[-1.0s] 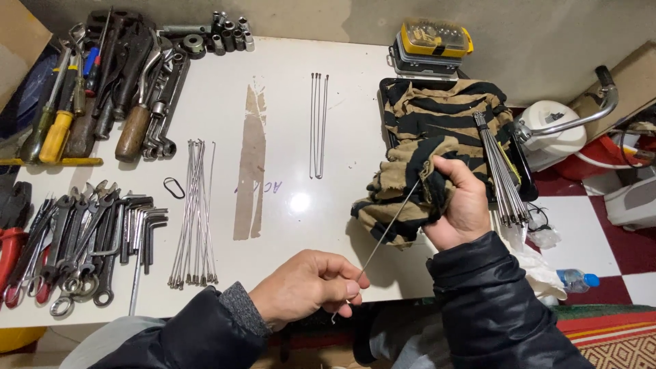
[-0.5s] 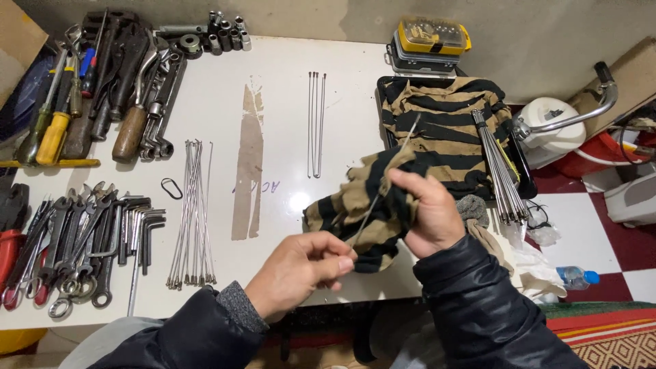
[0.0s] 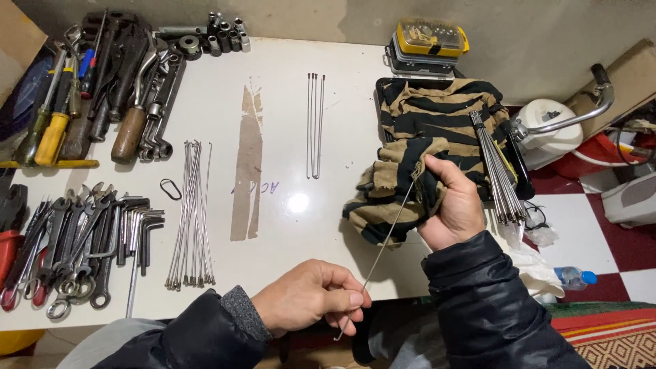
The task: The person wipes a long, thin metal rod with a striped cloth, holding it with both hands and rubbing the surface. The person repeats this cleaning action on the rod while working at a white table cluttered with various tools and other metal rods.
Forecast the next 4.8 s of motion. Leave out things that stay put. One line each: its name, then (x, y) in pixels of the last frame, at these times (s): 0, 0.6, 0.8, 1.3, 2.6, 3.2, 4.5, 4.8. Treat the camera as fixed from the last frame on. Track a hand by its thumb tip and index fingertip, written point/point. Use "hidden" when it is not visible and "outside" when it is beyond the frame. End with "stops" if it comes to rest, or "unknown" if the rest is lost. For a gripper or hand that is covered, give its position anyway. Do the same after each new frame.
thin metal rod (bicycle spoke): (381, 251) (384, 253) (385, 253) (384, 246) (383, 221) (376, 232) (367, 187) (370, 181)
black and tan striped wiping cloth: (398, 191) (398, 190) (397, 189) (403, 189) (380, 201) (410, 193) (352, 221) (357, 226)
left hand: (358, 298)/(363, 307) (363, 304)/(364, 313) (364, 306)/(367, 314) (358, 297)/(364, 302) (347, 286)/(365, 288) (351, 281)/(347, 278) (339, 250)/(350, 250) (340, 250)/(353, 254)
right hand: (430, 161)/(411, 152) (435, 159)/(413, 151) (438, 160)/(419, 152) (442, 158)/(422, 150) (421, 168)/(405, 163) (448, 161)/(428, 149) (366, 205)/(359, 201) (367, 209)/(357, 208)

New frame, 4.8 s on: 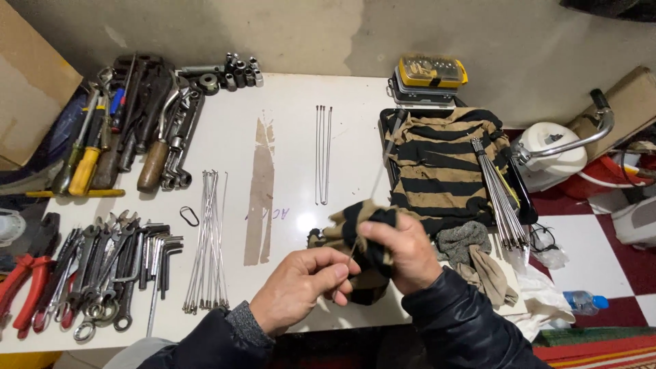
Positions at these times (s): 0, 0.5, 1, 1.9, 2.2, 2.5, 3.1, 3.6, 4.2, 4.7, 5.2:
thin metal rod (bicycle spoke): (370, 202) (375, 215) (366, 195) (348, 198) (345, 206) (307, 217) (267, 213) (262, 213) (295, 249) (254, 210) (280, 225)
black and tan striped wiping cloth: (359, 246) (390, 206) (359, 253) (343, 262) (344, 254) (321, 274) (302, 289) (297, 290) (317, 285) (299, 288) (312, 284)
left hand: (343, 270)/(356, 273) (335, 273)/(352, 272) (327, 255)/(341, 255) (325, 257)/(328, 259) (321, 258)/(323, 258) (296, 224)/(312, 212) (266, 206)/(266, 209) (261, 209)/(264, 205) (288, 228)/(298, 224) (252, 203)/(257, 199) (279, 220)/(279, 218)
right hand: (368, 229)/(359, 228) (400, 184)/(383, 174) (358, 216)/(355, 223) (341, 234)/(336, 240) (345, 228)/(345, 235) (316, 257)/(315, 265) (293, 308)/(298, 313) (292, 305)/(292, 312) (305, 273)/(313, 281) (291, 307)/(306, 313) (304, 284)/(300, 285)

